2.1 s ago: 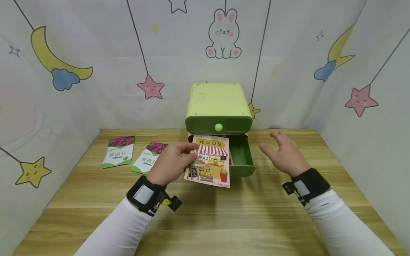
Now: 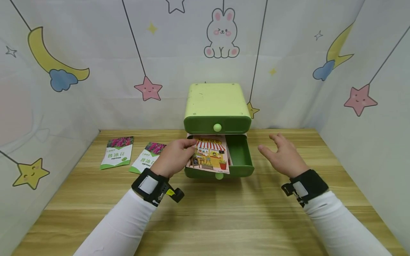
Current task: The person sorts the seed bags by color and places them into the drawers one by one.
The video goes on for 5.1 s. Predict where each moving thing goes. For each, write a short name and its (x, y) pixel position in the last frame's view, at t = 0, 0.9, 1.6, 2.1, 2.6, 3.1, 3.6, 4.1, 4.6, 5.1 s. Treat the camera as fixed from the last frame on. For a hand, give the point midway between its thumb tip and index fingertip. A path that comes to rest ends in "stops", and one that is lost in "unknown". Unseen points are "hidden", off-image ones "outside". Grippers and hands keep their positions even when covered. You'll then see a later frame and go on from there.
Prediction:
left hand: (194, 143) (195, 138) (196, 139) (197, 141) (197, 140) (196, 140) (194, 139) (187, 133) (185, 126) (188, 124)

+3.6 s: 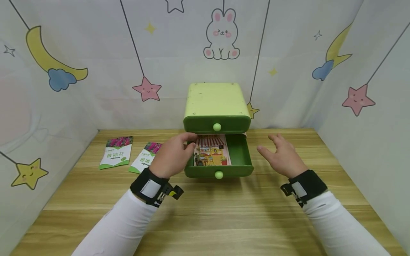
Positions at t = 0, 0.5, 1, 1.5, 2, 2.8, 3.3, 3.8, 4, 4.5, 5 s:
left hand: (194, 139) (187, 133) (185, 126) (187, 124) (189, 121) (194, 117) stops

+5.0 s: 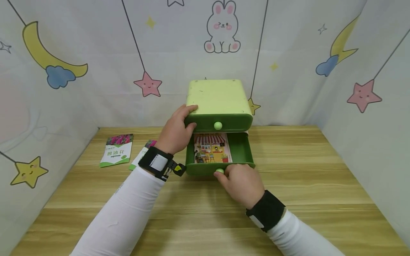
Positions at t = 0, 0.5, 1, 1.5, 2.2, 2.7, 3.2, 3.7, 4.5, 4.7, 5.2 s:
green drawer with round knob: (220, 166) (220, 164) (220, 162) (219, 160) (220, 157) (219, 156) (219, 155) (219, 152) (218, 147) stops
right hand: (218, 178) (217, 176) (217, 172) (216, 170) (216, 167) (216, 166) (216, 165) (216, 163) (215, 158) (215, 157) (215, 154)

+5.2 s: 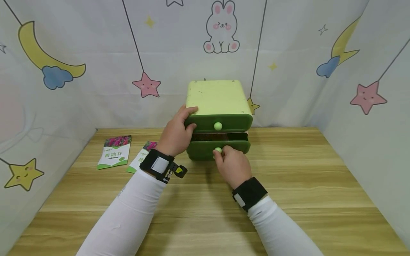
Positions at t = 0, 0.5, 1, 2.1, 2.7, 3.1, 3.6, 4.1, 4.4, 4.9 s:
green drawer with round knob: (218, 145) (217, 143) (215, 141) (214, 137) (212, 141) (205, 143) stops
right hand: (215, 156) (215, 154) (214, 152) (214, 148) (213, 149) (214, 146) (212, 138) (212, 133) stops

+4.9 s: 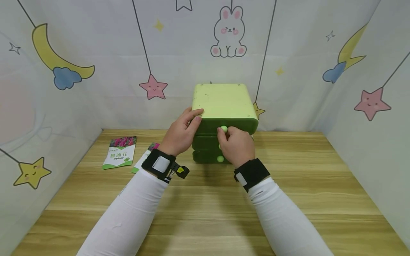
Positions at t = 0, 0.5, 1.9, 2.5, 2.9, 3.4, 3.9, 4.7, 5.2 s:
green drawer with round knob: (224, 126) (224, 126) (225, 128) (225, 129) (226, 130) (226, 132) (227, 134) (227, 137) (227, 138)
right hand: (219, 137) (219, 137) (221, 141) (221, 143) (221, 145) (222, 148) (222, 151) (222, 156) (222, 159)

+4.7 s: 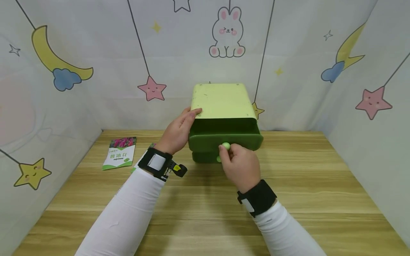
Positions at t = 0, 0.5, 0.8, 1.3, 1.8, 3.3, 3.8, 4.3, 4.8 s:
green drawer with round knob: (226, 136) (226, 137) (226, 139) (226, 140) (226, 141) (226, 144) stops
right hand: (221, 155) (221, 158) (222, 160) (223, 163) (223, 166) (223, 173) stops

